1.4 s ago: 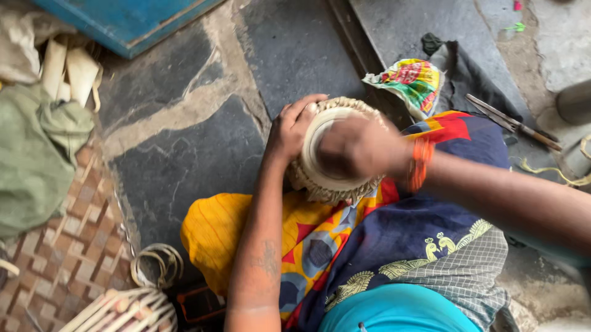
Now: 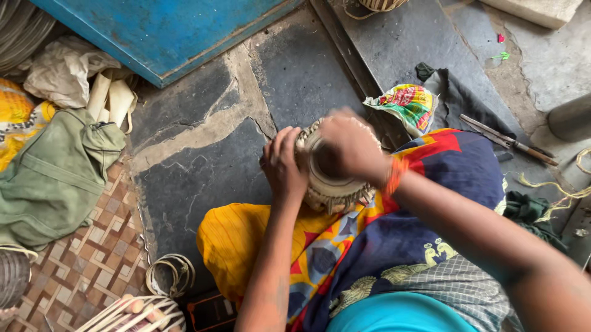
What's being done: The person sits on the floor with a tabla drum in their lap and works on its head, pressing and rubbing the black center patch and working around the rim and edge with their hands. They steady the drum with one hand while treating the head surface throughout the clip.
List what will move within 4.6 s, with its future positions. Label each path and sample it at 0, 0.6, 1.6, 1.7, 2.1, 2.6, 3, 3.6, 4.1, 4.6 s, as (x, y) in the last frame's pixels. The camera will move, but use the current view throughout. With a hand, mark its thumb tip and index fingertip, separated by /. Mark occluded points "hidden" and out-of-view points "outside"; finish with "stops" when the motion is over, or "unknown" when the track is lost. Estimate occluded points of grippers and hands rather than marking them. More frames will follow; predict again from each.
small tabla drum with black center patch: (336, 166) (328, 162) (305, 151) stops
left hand: (311, 147)/(304, 132) (343, 136)/(342, 130) (322, 96)/(315, 100) (321, 100)/(315, 104) (319, 102)/(320, 97) (312, 102)/(312, 101) (300, 113)/(303, 108) (299, 108)/(304, 106) (316, 105)/(315, 104) (321, 110)/(305, 102)
right hand: (315, 162)/(312, 143) (337, 206)/(364, 148) (315, 189)/(326, 110) (315, 191)/(327, 115) (315, 191)/(328, 116) (311, 189)/(325, 114) (311, 192)/(320, 119) (312, 197)/(319, 123) (316, 196)/(324, 125) (322, 192)/(331, 118)

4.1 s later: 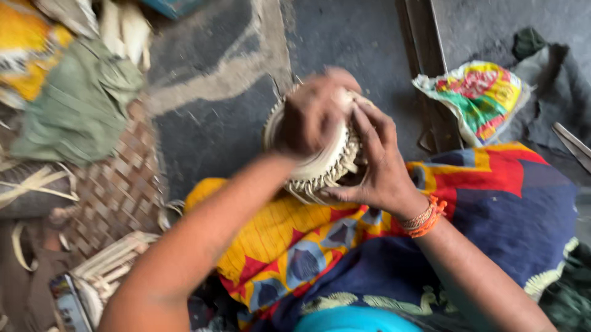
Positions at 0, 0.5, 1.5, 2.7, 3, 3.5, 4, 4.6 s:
small tabla drum with black center patch: (316, 143) (317, 140) (323, 145) (325, 145) (326, 141) (331, 142) (325, 138) (337, 144)
left hand: (342, 86)/(344, 79) (353, 87)/(335, 69) (366, 77)/(354, 49) (337, 111)/(329, 92) (334, 102)/(333, 91) (339, 117)/(341, 90) (339, 118)/(339, 101) (355, 89)/(349, 77)
right hand: (324, 194)/(353, 109) (332, 192)/(364, 101) (333, 185)/(360, 97) (339, 189)/(371, 100) (343, 192)/(375, 100) (343, 193)/(376, 100) (344, 191)/(373, 97) (351, 189)/(382, 94)

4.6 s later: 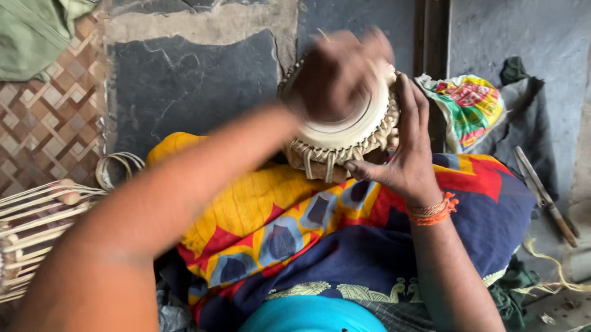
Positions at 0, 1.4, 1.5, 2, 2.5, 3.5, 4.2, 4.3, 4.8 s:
left hand: (376, 63)/(371, 49) (434, 86)/(418, 51) (435, 93)/(425, 53) (443, 86)/(416, 51) (422, 61)/(406, 32) (447, 73)/(428, 33) (449, 102)/(440, 58) (451, 85)/(429, 47) (407, 77)/(387, 50)
right hand: (344, 168)/(399, 76) (353, 164)/(407, 82) (354, 164)/(407, 84) (352, 160)/(405, 84) (358, 163)/(411, 85) (356, 158)/(405, 84) (359, 163)/(412, 86) (355, 161)/(404, 87) (352, 161)/(397, 90)

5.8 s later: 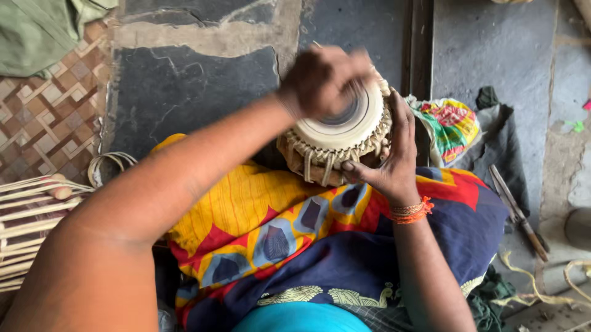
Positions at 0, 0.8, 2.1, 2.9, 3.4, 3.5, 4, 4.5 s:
small tabla drum with black center patch: (336, 122) (341, 135) (361, 156) (360, 146) (364, 152) stops
left hand: (358, 75)/(355, 70) (413, 93)/(407, 80) (321, 106)/(318, 113) (316, 118)/(305, 103) (329, 141)/(323, 107) (329, 142)/(324, 107) stops
right hand: (345, 164)/(396, 93) (351, 183)/(397, 114) (396, 229)/(415, 158) (419, 144)/(435, 106) (381, 206)/(414, 153) (359, 209)/(373, 165) (362, 209)/(382, 148) (375, 193)/(399, 137)

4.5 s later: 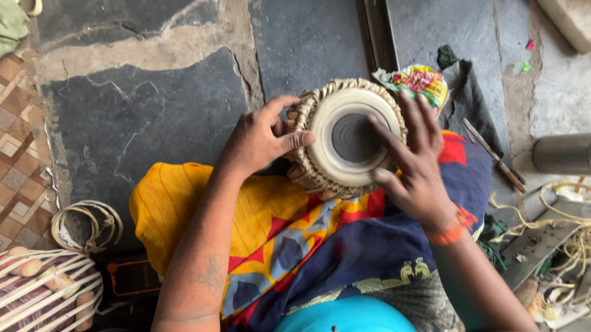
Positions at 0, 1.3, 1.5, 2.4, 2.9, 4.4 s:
black polishing stone: hidden (393, 213) (414, 171) hidden hidden hidden
left hand: (314, 138)/(297, 103) (374, 227)/(330, 132) (344, 202)/(324, 141) (336, 78)/(342, 71) (337, 76)/(343, 71) (325, 85)/(332, 73)
right hand: (370, 177)/(380, 116) (400, 207)/(382, 192) (404, 158)/(406, 150) (351, 119)/(355, 101) (326, 163)/(334, 148) (320, 176)/(315, 157)

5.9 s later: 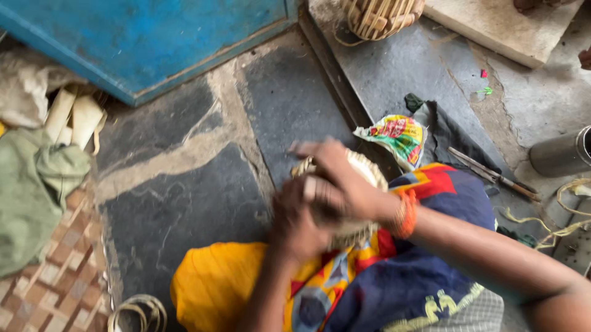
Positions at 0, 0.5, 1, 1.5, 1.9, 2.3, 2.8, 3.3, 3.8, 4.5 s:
small tabla drum with black center patch: (340, 196) (335, 204) (331, 203) (325, 201) (326, 191) (318, 187) (331, 199) (330, 197) (338, 202) (322, 194)
knife with yellowish handle: hidden (477, 110) (477, 110) (477, 110) (477, 110) (477, 110) (477, 110) (475, 106) (512, 130) (530, 136)
left hand: (331, 206)/(319, 178) (361, 211)/(362, 204) (348, 197)/(345, 193) (345, 166)/(336, 163) (338, 144)/(329, 146) (338, 134)/(331, 138) (362, 164)/(357, 169) (336, 164)/(335, 173) (342, 174)/(335, 180) (335, 162)/(332, 161)

